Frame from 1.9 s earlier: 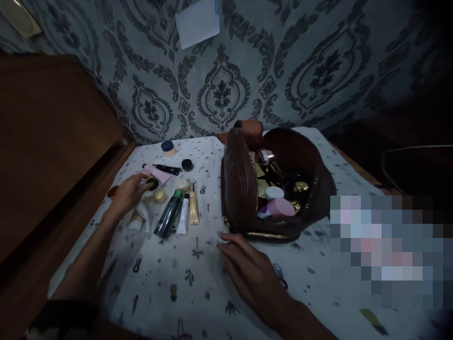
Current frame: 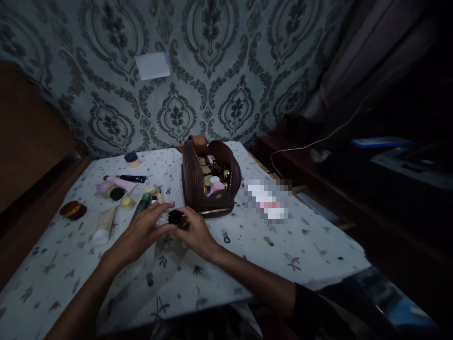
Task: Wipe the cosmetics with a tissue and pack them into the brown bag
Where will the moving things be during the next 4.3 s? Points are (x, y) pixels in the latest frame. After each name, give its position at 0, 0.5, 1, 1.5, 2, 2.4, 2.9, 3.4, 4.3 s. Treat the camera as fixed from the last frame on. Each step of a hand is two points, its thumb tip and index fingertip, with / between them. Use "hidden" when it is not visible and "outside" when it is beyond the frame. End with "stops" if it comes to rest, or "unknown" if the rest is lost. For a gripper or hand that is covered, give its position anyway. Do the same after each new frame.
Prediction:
small black-lidded jar: (176, 217) (168, 228) (171, 217) (167, 220) (167, 221) (163, 226) (165, 224) (166, 223) (182, 224)
white tissue: hidden (163, 250) (177, 245) (174, 249) (174, 249) (166, 252) (164, 255) (175, 252) (168, 265)
left hand: (173, 220)/(176, 206) (174, 208)/(179, 209) (173, 212)/(176, 207) (162, 204)/(169, 216) (160, 206)/(170, 212) (154, 203)/(165, 212) (155, 205)/(166, 211) (154, 202)/(175, 209) (169, 211)/(179, 219)
right hand: (169, 228)/(170, 214) (160, 240)/(163, 222) (174, 218)/(177, 213) (170, 217)/(169, 220) (171, 214)/(171, 215) (168, 221)/(170, 220) (165, 227)/(170, 221) (164, 227)/(165, 217) (176, 234)/(176, 216)

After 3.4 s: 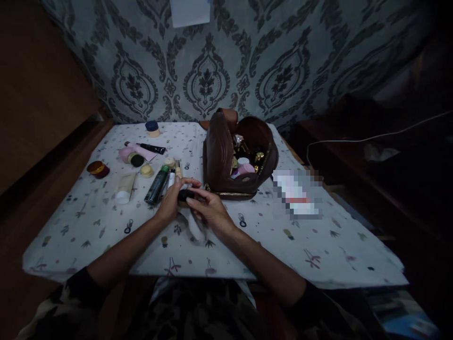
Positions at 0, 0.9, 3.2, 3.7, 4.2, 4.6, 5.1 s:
small black-lidded jar: (186, 196) (204, 201) hidden hidden hidden hidden hidden
dark green bottle: (157, 185) (157, 185) (157, 185) (157, 185) (157, 185) (163, 178) (159, 185)
white tissue: (193, 225) (186, 235) hidden hidden (195, 197) (170, 201) (166, 212)
left hand: (177, 174)/(196, 185) (192, 185)/(199, 195) (218, 183)/(230, 171) (220, 182)/(232, 170) (194, 169)/(190, 154) (168, 185)/(159, 171) (165, 193)/(158, 180)
right hand: (185, 199)/(186, 190) (197, 209)/(199, 191) unknown

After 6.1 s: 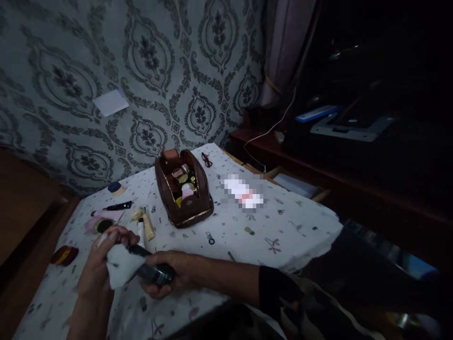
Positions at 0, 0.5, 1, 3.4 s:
dark green bottle: (150, 267) (151, 237) (146, 272) (111, 260)
white tissue: (122, 265) (177, 275) (132, 304) (105, 265)
left hand: (120, 224)/(123, 232) (164, 246)/(143, 228) (143, 277)/(141, 258) (95, 264)/(115, 253)
right hand: (138, 256)/(143, 279) (156, 225)/(144, 237) (148, 242)/(142, 235) (127, 272)/(130, 263)

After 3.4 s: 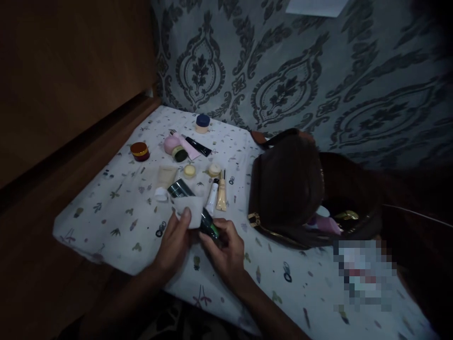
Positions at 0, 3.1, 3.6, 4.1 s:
dark green bottle: (194, 209) hidden hidden (320, 176)
white tissue: (189, 211) hidden hidden (247, 250)
right hand: (202, 233)/(208, 227) (289, 164)/(305, 161) (328, 131)/(325, 153) (432, 191)/(435, 204)

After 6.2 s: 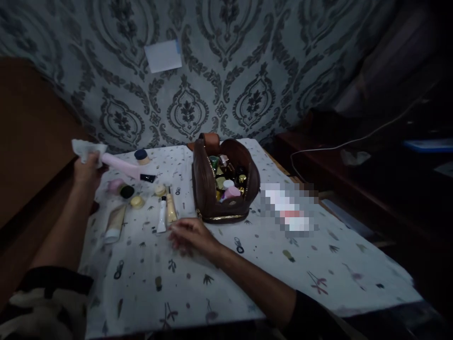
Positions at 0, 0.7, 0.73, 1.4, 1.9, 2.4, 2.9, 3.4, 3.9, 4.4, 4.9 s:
pink tube with silver cap: hidden (172, 219) (172, 220) (174, 209) (161, 226) (161, 222) (172, 215) (169, 222) (163, 226) (162, 217) (161, 220)
white tissue: hidden (140, 198) (140, 199) (146, 209) (145, 215) hidden hidden hidden (142, 220) (151, 229) (144, 226)
right hand: (170, 227)/(167, 232) (167, 242)/(168, 218) (167, 242)/(167, 219) (170, 229)/(173, 211) (162, 242)/(160, 223) (162, 240)/(158, 218) (171, 228)/(167, 208) (165, 237)/(158, 219) (156, 257)/(164, 226) (157, 251)/(161, 224) (159, 247)/(153, 233)

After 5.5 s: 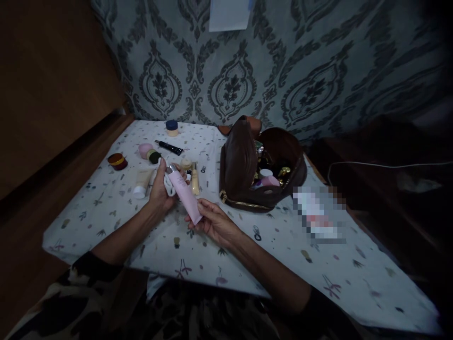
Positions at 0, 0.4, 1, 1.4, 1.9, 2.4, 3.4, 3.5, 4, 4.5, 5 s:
pink tube with silver cap: (185, 195) (192, 189) (182, 209) (179, 213) (171, 211) (169, 211) (180, 216) (178, 215) (167, 209) (176, 210) (167, 205)
white tissue: (169, 184) (186, 203) (184, 217) (183, 226) (178, 234) (200, 229) (185, 215) (168, 206) (193, 221) (161, 212) (192, 226)
left hand: (163, 153)/(177, 169) (204, 188)/(202, 185) (181, 217)/(178, 209) (180, 219)/(184, 206) (169, 237)/(177, 226) (184, 224)/(197, 218) (173, 215)/(185, 210) (161, 208)/(172, 206) (179, 220)/(192, 212) (154, 216)/(166, 206) (173, 225)/(189, 214)
right hand: (196, 203)/(192, 205) (199, 200)/(191, 202) (193, 211)/(193, 204) (189, 220)/(189, 213) (189, 222)/(189, 211) (192, 225)/(188, 215) (189, 223)/(189, 218) (188, 224)/(188, 215) (192, 220)/(191, 214) (193, 217)/(191, 211) (196, 222)/(191, 216)

